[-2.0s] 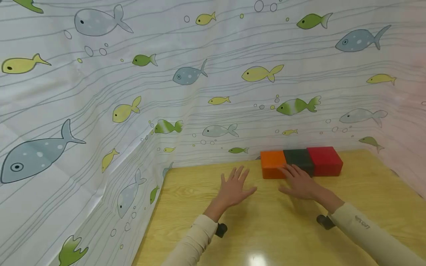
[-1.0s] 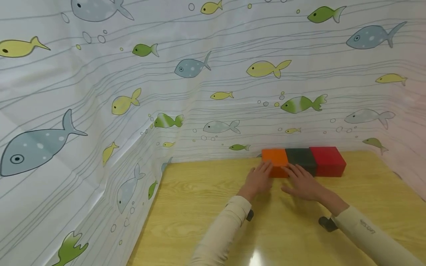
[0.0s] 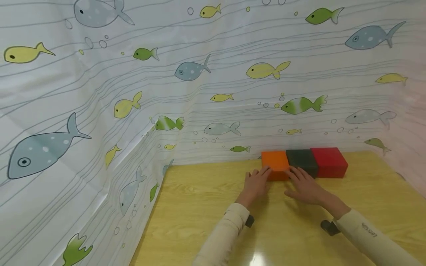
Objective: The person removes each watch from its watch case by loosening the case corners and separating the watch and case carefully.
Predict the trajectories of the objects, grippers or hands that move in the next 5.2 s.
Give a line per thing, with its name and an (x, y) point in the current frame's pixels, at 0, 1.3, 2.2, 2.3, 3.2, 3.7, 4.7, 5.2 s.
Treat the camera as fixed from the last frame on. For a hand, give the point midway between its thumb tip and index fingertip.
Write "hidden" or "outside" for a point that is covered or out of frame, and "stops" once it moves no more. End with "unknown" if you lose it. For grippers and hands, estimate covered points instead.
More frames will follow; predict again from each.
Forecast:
orange watch case: (276, 165) (274, 169) (268, 184) (268, 185) (264, 193) stops
left hand: (267, 177) (268, 179) (258, 190) (254, 189) (252, 195) stops
right hand: (282, 182) (279, 184) (270, 188) (270, 188) (266, 196) (265, 194) (265, 185) (264, 179)

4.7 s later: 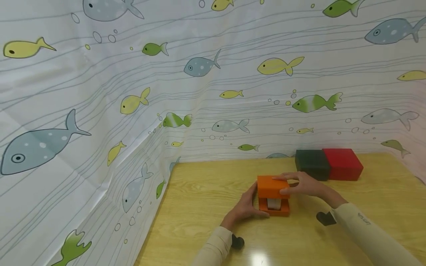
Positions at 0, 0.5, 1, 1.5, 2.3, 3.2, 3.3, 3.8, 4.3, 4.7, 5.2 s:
orange watch case: (274, 195) (273, 195) (273, 194) (274, 192) (273, 189) (272, 184) stops
gold watch with cream strap: hidden (279, 193) (279, 193) (279, 193) (279, 193) (276, 190) (276, 190) (275, 189) (275, 186) (276, 184) (275, 183)
white watch cushion: (274, 203) (274, 203) (274, 203) (274, 203) (274, 203) (272, 191) (272, 191) (271, 191) (271, 188) (272, 185) (273, 183)
left hand: (263, 197) (262, 197) (262, 198) (262, 197) (261, 196) (262, 195) (262, 195) (262, 195) (263, 196) (257, 185) (262, 180)
right hand: (275, 185) (274, 179) (273, 176) (276, 168) (276, 166) (272, 191) (270, 192) (271, 194) (269, 188) (270, 186) (267, 184)

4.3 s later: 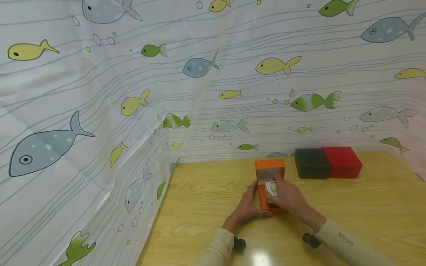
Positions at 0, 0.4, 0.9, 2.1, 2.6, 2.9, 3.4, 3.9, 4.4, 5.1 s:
gold watch with cream strap: (274, 187) (275, 184) (274, 183) (273, 181) (273, 181) (276, 183) (286, 178) (294, 183) (293, 190) (295, 192)
left hand: (262, 196) (256, 186) (261, 180) (262, 181) (264, 181) (264, 181) (274, 183) (276, 189) (277, 193) (275, 195)
right hand: (269, 189) (269, 187) (266, 184) (266, 183) (267, 183) (269, 184) (279, 178) (289, 184) (288, 192) (289, 194)

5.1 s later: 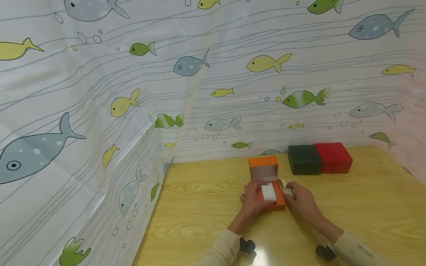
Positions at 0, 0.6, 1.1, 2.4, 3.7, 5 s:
orange watch case: (266, 183) (266, 183) (252, 179) (224, 168) (220, 167) (220, 165)
gold watch with cream strap: (288, 191) (286, 198) (272, 193) (240, 181) (238, 178) (238, 178)
white watch cushion: (268, 193) (267, 194) (254, 190) (225, 178) (222, 176) (222, 176)
left hand: (268, 194) (269, 196) (258, 191) (225, 181) (222, 179) (226, 179)
right hand: (282, 193) (282, 200) (269, 196) (239, 184) (246, 173) (284, 165)

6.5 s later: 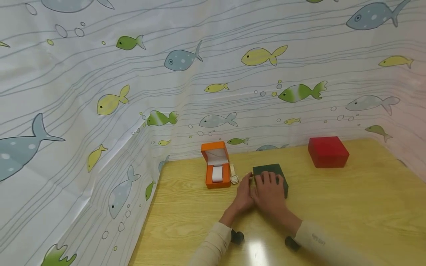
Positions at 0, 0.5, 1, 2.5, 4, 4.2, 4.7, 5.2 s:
dark green watch case: (270, 180) (267, 184) (265, 188) (266, 190) (264, 185) stops
right hand: (252, 185) (249, 188) (254, 181) (263, 187) (263, 163) (263, 161) (263, 159) (265, 157)

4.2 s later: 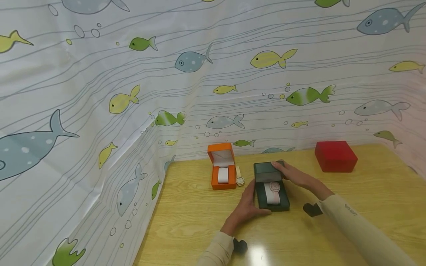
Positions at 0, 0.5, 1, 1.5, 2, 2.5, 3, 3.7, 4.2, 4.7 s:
white watch cushion: (271, 194) (271, 194) (271, 194) (271, 194) (271, 194) (271, 194) (268, 190) (268, 189) (267, 186) (264, 184)
right hand: (270, 163) (271, 161) (273, 159) (275, 163) (274, 182) (270, 186) (267, 190) (268, 190) (265, 184) (262, 182)

